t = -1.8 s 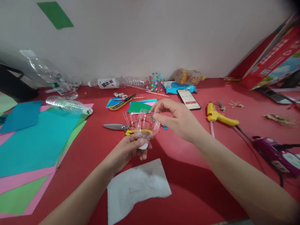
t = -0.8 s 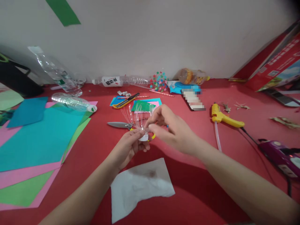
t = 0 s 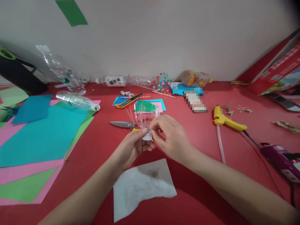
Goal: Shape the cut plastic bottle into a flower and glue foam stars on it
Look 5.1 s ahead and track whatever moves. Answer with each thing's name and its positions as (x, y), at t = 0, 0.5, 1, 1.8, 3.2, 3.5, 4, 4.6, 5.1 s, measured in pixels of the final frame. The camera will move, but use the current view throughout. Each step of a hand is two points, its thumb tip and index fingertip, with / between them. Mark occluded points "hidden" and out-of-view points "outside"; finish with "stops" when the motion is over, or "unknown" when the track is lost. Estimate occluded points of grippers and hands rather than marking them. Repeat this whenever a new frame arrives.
left hand: (149, 129)/(154, 135) (149, 128)/(154, 135) (152, 131)/(154, 131) (154, 135)/(157, 133) (155, 133)/(154, 135) (152, 131)/(155, 134) (149, 129)/(153, 134) (148, 128)/(152, 134) (147, 129)/(152, 135)
right hand: (155, 129)/(152, 133) (153, 129)/(152, 132) (154, 130)/(150, 132) (166, 113)/(163, 111) (166, 122)/(164, 126) (160, 118)/(159, 121) (154, 128)/(153, 122) (156, 129)/(149, 133) (152, 134)/(146, 137)

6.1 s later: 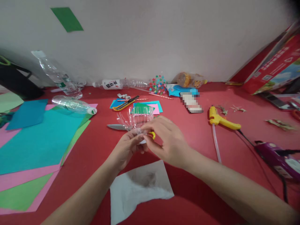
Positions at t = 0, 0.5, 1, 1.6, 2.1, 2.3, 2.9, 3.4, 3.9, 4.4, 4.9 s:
clear plastic bottle top cut into strips: (140, 124) (145, 129) (146, 131) (143, 127) (143, 127) (142, 127) (141, 125) (141, 125) (140, 125) (146, 130) (149, 132)
left hand: (146, 134)/(147, 135) (152, 140)/(154, 138) (152, 141)/(155, 139) (147, 134)/(152, 136) (145, 134)/(153, 137) (146, 134)/(151, 141) (143, 132)/(147, 139) (145, 133)/(148, 138) (147, 134)/(147, 135) (152, 139)/(154, 138) (152, 142)/(155, 141)
right hand: (148, 134)/(143, 132) (158, 117)/(154, 114) (160, 118)/(163, 121) (161, 121)/(162, 124) (155, 121)/(158, 125) (149, 134)/(153, 135) (148, 135)/(148, 143) (149, 130)/(150, 132) (152, 134)/(145, 137) (158, 116)/(155, 117) (164, 121)/(165, 123)

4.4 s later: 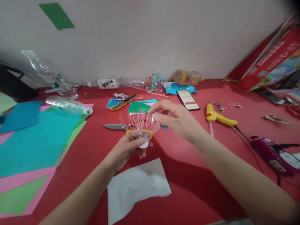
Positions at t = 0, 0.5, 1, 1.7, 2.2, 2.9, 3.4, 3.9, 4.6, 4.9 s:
clear plastic bottle top cut into strips: (142, 129) (144, 131) (145, 131) (138, 124) (136, 124) (137, 124) (138, 124) (137, 125) (143, 129) (143, 129)
left hand: (148, 138)/(151, 137) (149, 141)/(152, 140) (148, 140)/(152, 139) (140, 130)/(144, 139) (140, 131)/(145, 136) (141, 132)/(146, 135) (142, 132)/(147, 135) (142, 133)/(146, 133) (149, 141)/(152, 137) (149, 141)/(152, 138)
right hand: (153, 115)/(150, 116) (160, 119)/(160, 121) (154, 117)/(157, 119) (151, 124)/(153, 127) (153, 126)/(156, 129) (145, 130)/(144, 132) (146, 129)/(145, 130) (144, 134)/(140, 135) (154, 114)/(151, 115) (159, 117)/(160, 120)

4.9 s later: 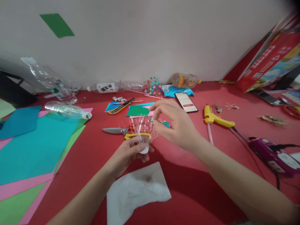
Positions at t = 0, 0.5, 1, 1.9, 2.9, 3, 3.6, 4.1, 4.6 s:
clear plastic bottle top cut into strips: (142, 133) (138, 131) (137, 131) (134, 127) (138, 131) (139, 132) (141, 135) (137, 131) (135, 129)
left hand: (148, 144)/(151, 142) (142, 136)/(149, 139) (140, 136)/(145, 142) (138, 134)/(143, 139) (140, 140)/(149, 139) (141, 142)/(150, 140) (145, 145)/(151, 147) (139, 137)/(146, 142) (137, 134)/(143, 141)
right hand: (157, 121)/(157, 124) (154, 121)/(155, 125) (145, 133)/(146, 138) (143, 137)/(142, 142) (156, 119)/(151, 117) (157, 114)/(153, 112) (158, 124)/(158, 126) (150, 128)/(151, 130) (145, 135)/(141, 140)

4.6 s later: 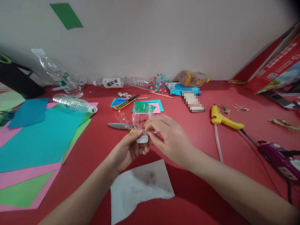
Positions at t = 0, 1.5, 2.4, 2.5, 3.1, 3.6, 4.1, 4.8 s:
clear plastic bottle top cut into strips: (141, 124) (143, 126) (145, 132) (146, 132) (145, 129) (141, 125) (141, 125) (140, 127)
left hand: (143, 130)/(148, 137) (144, 134)/(154, 136) (144, 138)/(155, 145) (145, 138)/(155, 145) (144, 135)/(154, 138) (141, 132)/(147, 138) (141, 130)/(146, 136) (141, 134)/(148, 142)
right hand: (152, 131)/(147, 136) (162, 117)/(159, 115) (159, 112)/(158, 113) (160, 112)/(160, 113) (163, 111)/(163, 115) (149, 132)/(150, 133) (150, 129)/(150, 132) (152, 127)/(153, 131)

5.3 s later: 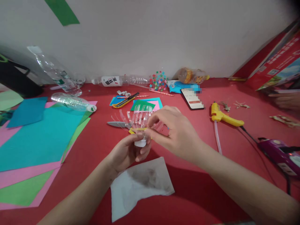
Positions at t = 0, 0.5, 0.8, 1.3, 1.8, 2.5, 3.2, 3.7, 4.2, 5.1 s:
clear plastic bottle top cut into strips: (140, 126) (142, 127) (142, 129) (144, 131) (143, 127) (138, 124) (138, 122) (140, 125) (134, 127) (128, 126)
left hand: (144, 134)/(147, 142) (143, 135)/(147, 144) (144, 137)/(146, 146) (146, 140)/(148, 149) (146, 136)/(149, 141) (143, 130)/(146, 138) (140, 132)/(141, 139) (141, 134)/(146, 140) (142, 131)/(140, 125) (137, 128)/(132, 120)
right hand: (147, 128)/(151, 129) (158, 117)/(157, 117) (161, 109)/(158, 109) (158, 111)/(158, 114) (164, 114)/(168, 119) (146, 131)/(143, 132) (146, 132)/(142, 135) (149, 128)/(146, 131) (160, 118)/(153, 111) (161, 105)/(160, 105)

